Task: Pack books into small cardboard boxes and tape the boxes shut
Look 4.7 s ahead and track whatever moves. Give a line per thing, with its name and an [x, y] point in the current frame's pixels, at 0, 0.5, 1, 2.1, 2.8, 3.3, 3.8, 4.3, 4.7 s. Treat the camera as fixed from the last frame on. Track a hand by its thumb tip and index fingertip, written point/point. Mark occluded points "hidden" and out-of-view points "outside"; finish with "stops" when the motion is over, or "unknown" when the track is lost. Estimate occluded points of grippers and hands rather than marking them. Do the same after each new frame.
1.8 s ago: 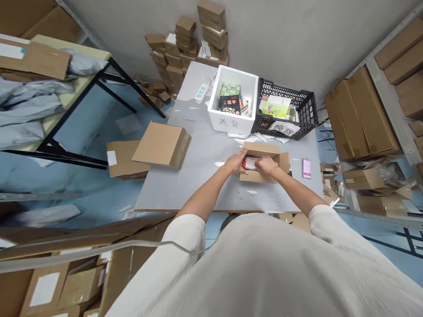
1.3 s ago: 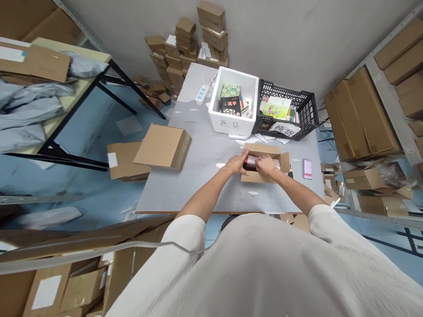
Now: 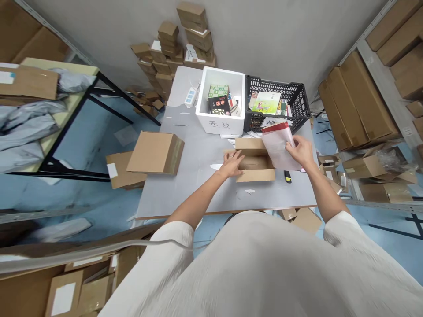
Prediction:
open cardboard box: [254, 160] [251, 157] [229, 144] [219, 141] stops
red book: [281, 146] [287, 155] [281, 159] [265, 172] stops
white foam wrapping sheet: [282, 149] [286, 158] [280, 161] [264, 174] [264, 175] [265, 174] [263, 174] [257, 175] [254, 174]
left hand: [245, 174]/[246, 156] [249, 172]/[252, 173] [228, 159]/[232, 159] [254, 182]/[259, 174] [258, 185]/[261, 178] [257, 186]/[260, 180] [261, 182]/[261, 173] [245, 183]/[249, 180] [247, 186]/[249, 182]
right hand: [287, 144]/[288, 144] [293, 152]/[295, 153] [285, 156]/[287, 158] [272, 168]/[277, 170] [274, 178]/[272, 174] [275, 177]/[274, 172] [265, 177]/[262, 174] [264, 184]/[260, 179] [253, 181]/[259, 176]

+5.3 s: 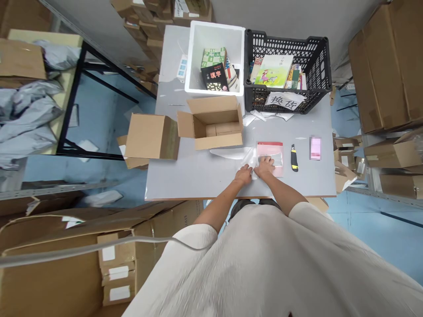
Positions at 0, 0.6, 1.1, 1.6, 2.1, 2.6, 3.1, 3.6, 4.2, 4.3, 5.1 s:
red book: [270, 159] [274, 155] [264, 154] [264, 156] [266, 157] [266, 156] [265, 156] [267, 156] [286, 154] [286, 154] [281, 150]
white foam wrapping sheet: [256, 160] [259, 158] [251, 155] [250, 154] [244, 154] [244, 155] [242, 154] [244, 156] [252, 157] [253, 158] [258, 145]
left hand: [249, 176]/[252, 170] [249, 170]/[251, 167] [253, 165]/[256, 160] [255, 171]/[258, 166] [255, 172]/[257, 166] [255, 173]/[255, 165] [257, 176]/[256, 165] [256, 174]/[255, 167] [263, 166]/[258, 162] [266, 167]/[262, 161] [265, 152]/[269, 150]
right hand: [257, 168]/[261, 159] [268, 163]/[269, 156] [272, 160]/[270, 156] [268, 170]/[263, 163] [279, 166]/[280, 161] [280, 162]/[278, 159] [274, 160]/[276, 159] [276, 156]/[275, 158] [296, 156]/[294, 160] [296, 156]/[293, 159] [287, 153]/[285, 155]

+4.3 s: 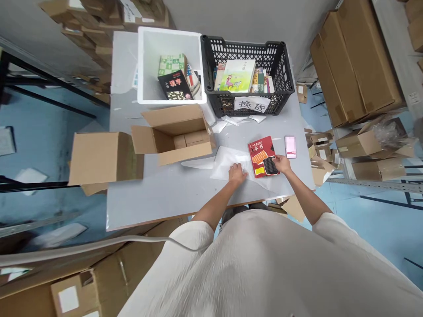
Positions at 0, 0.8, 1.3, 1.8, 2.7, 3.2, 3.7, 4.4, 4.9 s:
red book: [264, 157] [258, 154] [254, 155] stops
white foam wrapping sheet: [233, 165] [235, 151] [240, 135] [224, 133] [190, 120] [194, 134] [183, 135] stops
left hand: [246, 173]/[241, 166] [241, 159]/[245, 156] [235, 145]/[239, 143] [223, 142]/[221, 138] [175, 148]/[176, 136] [184, 151]/[188, 141] [195, 148]/[203, 138] [243, 166]/[249, 160] [247, 172]/[249, 165]
right hand: [273, 158]/[271, 161] [265, 155]/[263, 157] [256, 151]/[256, 143] [228, 145]/[228, 144] [193, 137]/[187, 135] [197, 143]/[190, 136] [219, 140]/[211, 135] [262, 164]/[258, 159] [261, 167]/[260, 159]

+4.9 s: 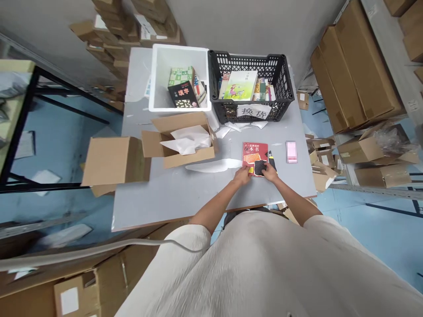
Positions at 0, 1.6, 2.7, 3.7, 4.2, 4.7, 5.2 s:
red book: [255, 159] [255, 157] [249, 162] [245, 162] [247, 163] [249, 145] [247, 131]
right hand: [262, 171]/[262, 164] [262, 163]/[262, 160] [259, 167]/[259, 169] [247, 171]/[245, 170] [256, 167]/[257, 164] [260, 163]/[262, 158] [260, 148]/[263, 145]

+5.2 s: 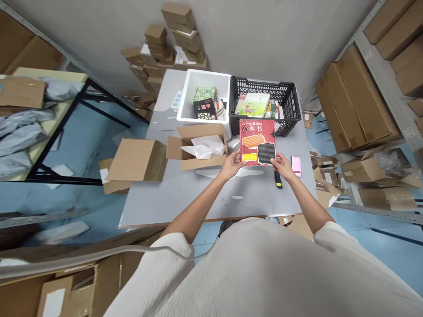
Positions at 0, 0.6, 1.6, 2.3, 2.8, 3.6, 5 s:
open cardboard box: [202, 147] [202, 147] [202, 147] [204, 150] [205, 151] [244, 147] [339, 225]
red book: [257, 143] [218, 119] [210, 104] stops
white foam wrapping sheet: [204, 147] [204, 147] [204, 147] [205, 149] [206, 147] [245, 145] [341, 224]
left hand: [249, 163]/[243, 150] [200, 134]/[198, 128] [175, 151]/[166, 141] [192, 170]/[195, 159] [188, 161]/[187, 155] [220, 154]/[224, 147] [330, 198]/[335, 194]
right hand: [269, 159]/[272, 156] [222, 127]/[230, 129] [236, 142]/[237, 142] [224, 153]/[224, 154] [225, 154]/[231, 152] [260, 163]/[265, 157] [360, 236]/[365, 231]

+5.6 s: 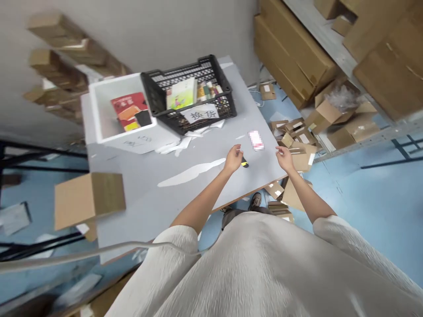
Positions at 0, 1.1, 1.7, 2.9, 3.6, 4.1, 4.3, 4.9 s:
closed small cardboard box: [89, 199] [89, 199] [92, 197] [127, 188] [188, 166] [198, 165] [200, 165] [203, 167]
left hand: [241, 152]/[242, 145] [127, 207]/[129, 199] [88, 226]/[81, 218] [119, 211]/[111, 208] [178, 185]/[175, 181] [190, 186]/[187, 179] [190, 185]/[190, 178] [189, 186]/[192, 182]
right hand: [276, 151]/[274, 148] [166, 187]/[164, 185] [116, 214]/[111, 208] [128, 207]/[132, 198] [193, 185]/[194, 182] [208, 180]/[204, 175] [204, 171]/[201, 163] [200, 160]/[205, 150]

